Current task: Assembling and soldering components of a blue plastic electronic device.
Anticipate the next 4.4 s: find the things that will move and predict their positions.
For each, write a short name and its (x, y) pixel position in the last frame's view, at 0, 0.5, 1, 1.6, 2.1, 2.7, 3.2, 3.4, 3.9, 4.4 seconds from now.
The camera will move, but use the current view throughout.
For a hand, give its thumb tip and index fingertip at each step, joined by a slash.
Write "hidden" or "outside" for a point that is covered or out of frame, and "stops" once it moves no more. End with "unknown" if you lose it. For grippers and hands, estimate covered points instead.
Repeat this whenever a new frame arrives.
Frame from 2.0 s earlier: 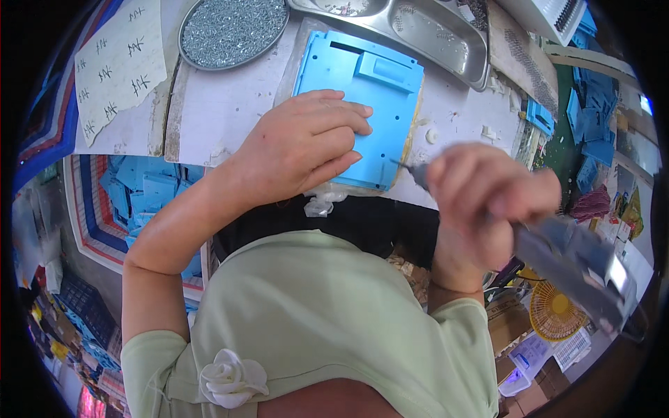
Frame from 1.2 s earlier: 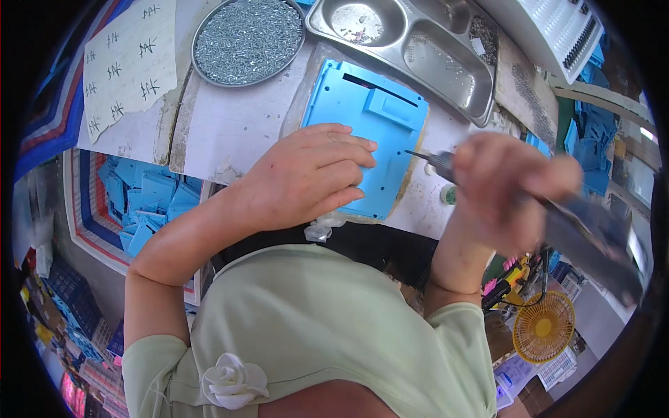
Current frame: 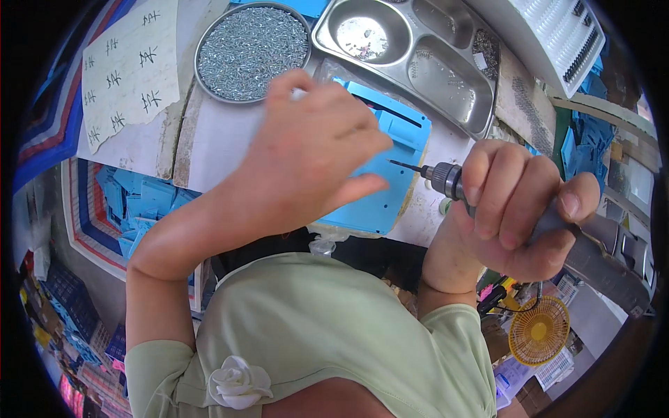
gray electric screwdriver: (559, 232) (557, 153) (583, 200) (527, 53) (479, 42) (496, 74) (529, 284) (498, 341) (473, 341) (422, 229)
left hand: (362, 163)/(369, 145) (349, 170)/(355, 163) (355, 161)/(365, 156) (262, 64)/(255, 59) (261, 57)/(252, 57) (274, 72)/(256, 70) (310, 162)/(310, 146) (310, 173)/(317, 161) (304, 177)/(312, 164) (266, 192)/(243, 197)
right hand: (569, 257)/(574, 208) (495, 106)/(514, 105) (581, 239)/(595, 164) (469, 37)/outside (367, 26)/(380, 20) (377, 68)/(397, 32) (541, 326)/(554, 214) (490, 368)/(502, 297) (454, 358)/(459, 277) (299, 185)/(321, 135)

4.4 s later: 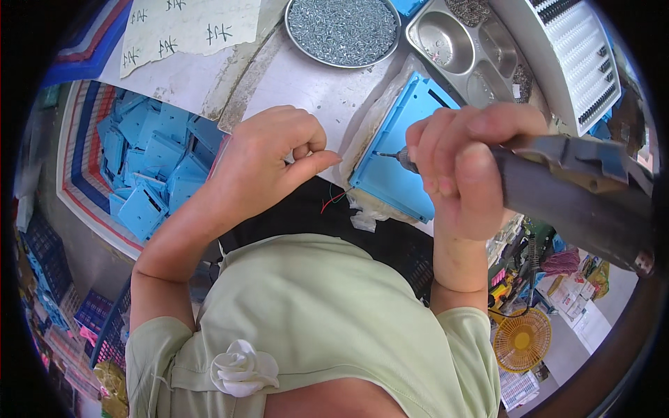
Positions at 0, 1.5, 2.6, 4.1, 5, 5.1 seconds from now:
gray electric screwdriver: (544, 186) (504, 275) (537, 246) (611, 239) hidden hidden
closed blue plastic device: (399, 148) (399, 148) (415, 146) hidden hidden hidden
left hand: (329, 156)/(305, 155) (291, 135)/(325, 81) (408, 172)/(430, 163) unknown
right hand: (462, 140)/(472, 111) (389, 250)/(427, 215) (526, 221)/(527, 213) (586, 224)/(584, 207) (480, 147)/(473, 105) (471, 152)/(477, 114)

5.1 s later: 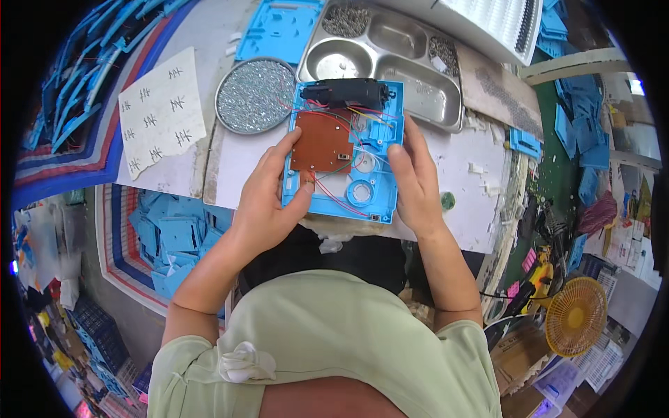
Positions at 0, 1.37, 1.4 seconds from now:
open blue device with circuit board and wires: (344, 150) (360, 159) (360, 158)
left hand: (303, 183)/(293, 127) (343, 190)/(331, 151) (343, 190)/(332, 151)
right hand: (386, 144)/(389, 108) (365, 146)/(381, 153) (364, 147)/(381, 153)

